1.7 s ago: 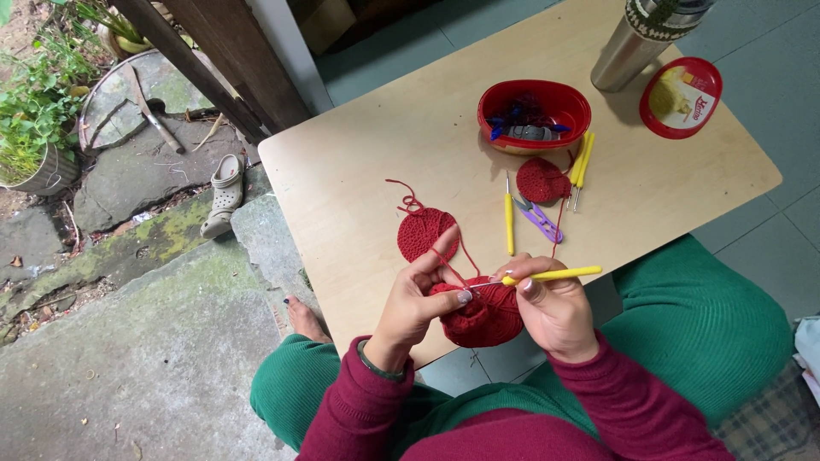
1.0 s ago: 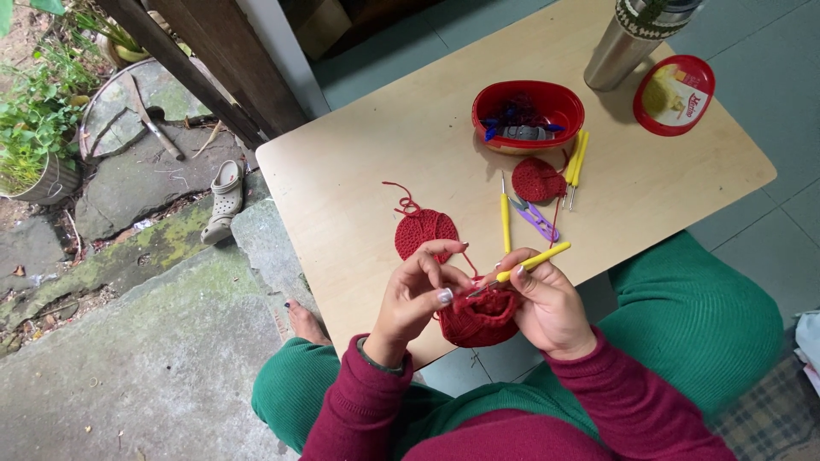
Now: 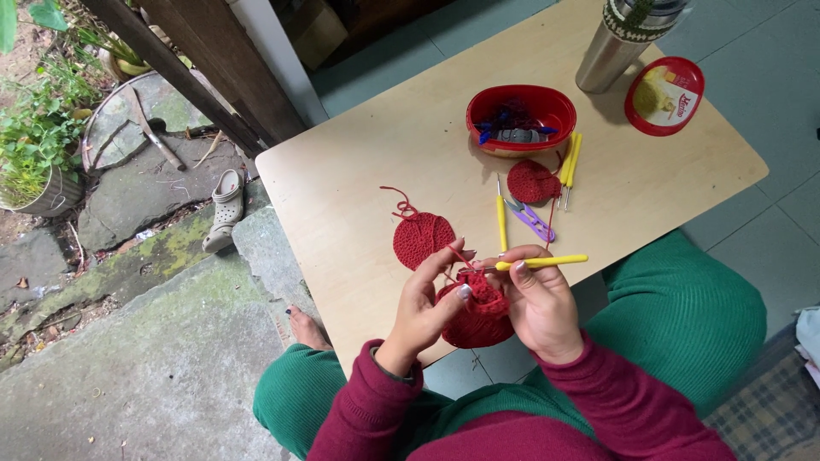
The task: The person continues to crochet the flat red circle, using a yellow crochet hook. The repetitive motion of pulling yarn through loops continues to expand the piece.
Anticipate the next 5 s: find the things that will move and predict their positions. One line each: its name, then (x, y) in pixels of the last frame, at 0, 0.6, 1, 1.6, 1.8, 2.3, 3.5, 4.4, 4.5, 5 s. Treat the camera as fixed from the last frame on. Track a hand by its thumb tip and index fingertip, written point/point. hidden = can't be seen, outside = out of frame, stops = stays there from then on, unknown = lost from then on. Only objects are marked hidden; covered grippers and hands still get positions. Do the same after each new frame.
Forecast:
yellow crochet hook: (525, 264) (519, 266) (525, 264) (526, 265) (525, 275) (520, 278) (518, 335) (536, 304) (536, 304) (521, 289)
red crochet piece with green stem: (479, 295) (483, 306) (488, 302) (473, 287) (476, 297) (479, 305) (474, 319) (448, 339) (446, 340) (467, 319)
left hand: (467, 289)/(461, 240) (459, 290)/(432, 275) (464, 293)/(449, 270) (459, 278)/(470, 245) (456, 295)/(477, 257) (474, 298)/(474, 263) (475, 305)/(475, 263) (455, 325)/(485, 297) (453, 324)/(487, 298) (473, 303)/(480, 279)
right hand: (518, 258)/(505, 257) (514, 261)/(499, 263) (518, 260)/(503, 260) (520, 263)/(507, 261) (515, 274)/(502, 269) (508, 280)/(499, 281) (507, 332)/(491, 324) (508, 303)/(499, 313) (507, 305)/(499, 313) (501, 294)/(491, 291)

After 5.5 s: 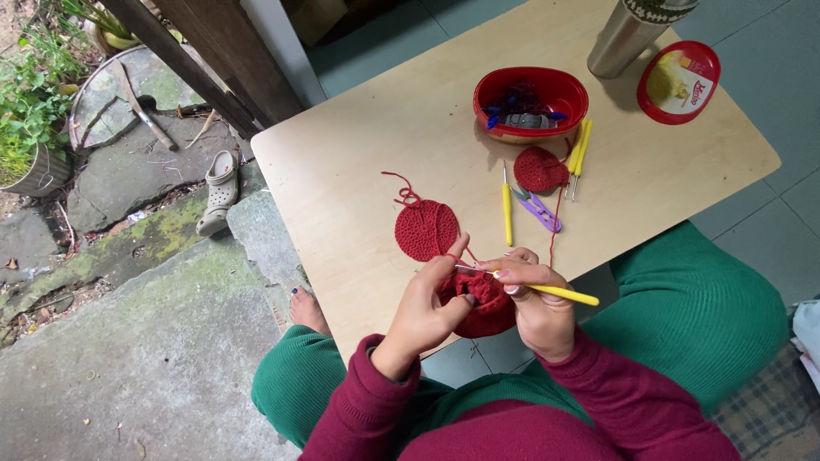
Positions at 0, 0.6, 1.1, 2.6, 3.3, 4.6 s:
yellow crochet hook: (530, 284) (527, 280) (520, 269) (529, 272) (522, 310) (525, 291)
red crochet piece with green stem: (473, 295) (466, 292) (469, 301) (450, 300) (473, 311) (472, 317)
left hand: (469, 303)/(468, 272) (454, 283)/(463, 255) (452, 283)/(460, 261) (448, 283)/(451, 254) (467, 290)/(433, 228) (472, 298)/(462, 238)
right hand: (508, 283)/(494, 284) (504, 275)/(490, 275) (501, 266)/(492, 271) (504, 275)/(492, 284) (486, 293)/(480, 294) (505, 292)/(487, 291)

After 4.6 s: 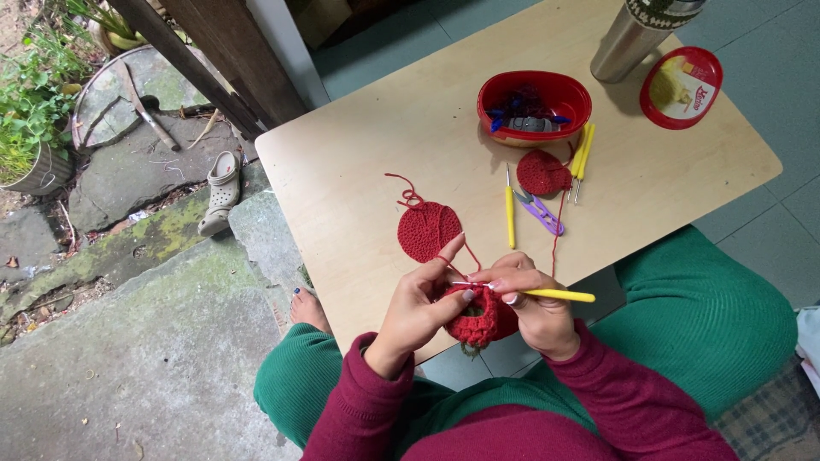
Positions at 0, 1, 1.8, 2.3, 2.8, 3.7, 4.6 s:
yellow crochet hook: (528, 292) (533, 303) (547, 288) (549, 300) (530, 276) (526, 267) (527, 337)
red crochet piece with green stem: (474, 318) (475, 319) (458, 316) (452, 321) (474, 322) (477, 337) (480, 336)
left hand: (475, 299)/(464, 239) (483, 303)/(455, 240) (472, 303)/(453, 241) (460, 307)/(459, 248) (478, 302)/(461, 245) (477, 315)/(478, 267) (486, 321)/(484, 264)
right hand: (507, 292)/(490, 291) (516, 308)/(501, 307) (533, 292)/(521, 295) (522, 303)/(514, 309) (522, 278)/(512, 282) (532, 266)/(513, 275) (498, 343)/(494, 335)

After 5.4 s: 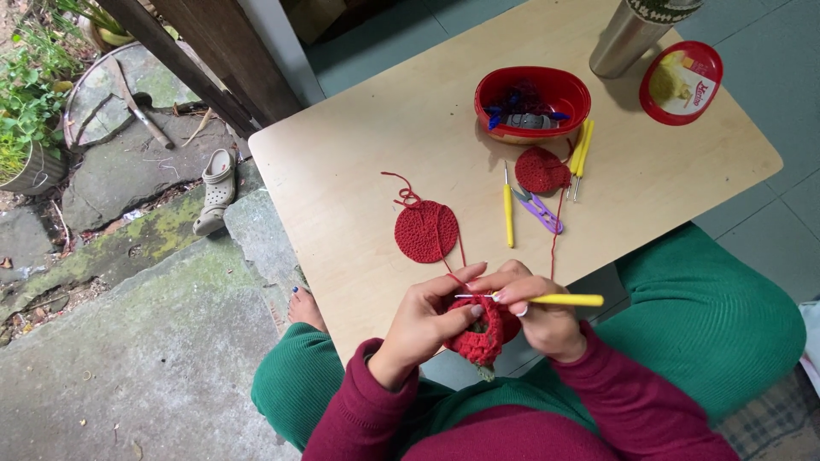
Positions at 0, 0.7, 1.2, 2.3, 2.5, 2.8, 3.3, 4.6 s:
yellow crochet hook: (533, 298) (521, 326) (541, 288) (546, 282) (537, 282) (519, 293) (532, 270) (536, 304)
red crochet piece with green stem: (477, 333) (475, 318) (459, 316) (454, 317) (475, 330) (481, 330) (484, 330) (464, 319)
left hand: (479, 315)/(481, 270) (476, 297)/(477, 276) (467, 292)/(449, 246) (463, 297)/(452, 249) (475, 304)/(464, 254) (478, 308)/(472, 278) (476, 309)/(480, 294) (471, 308)/(466, 296)
right hand: (518, 309)/(497, 303) (512, 313)/(494, 312) (527, 293)/(509, 290) (528, 287)/(513, 291) (523, 288)/(510, 291) (498, 296)/(482, 298) (532, 273)/(517, 276) (517, 318)/(499, 304)

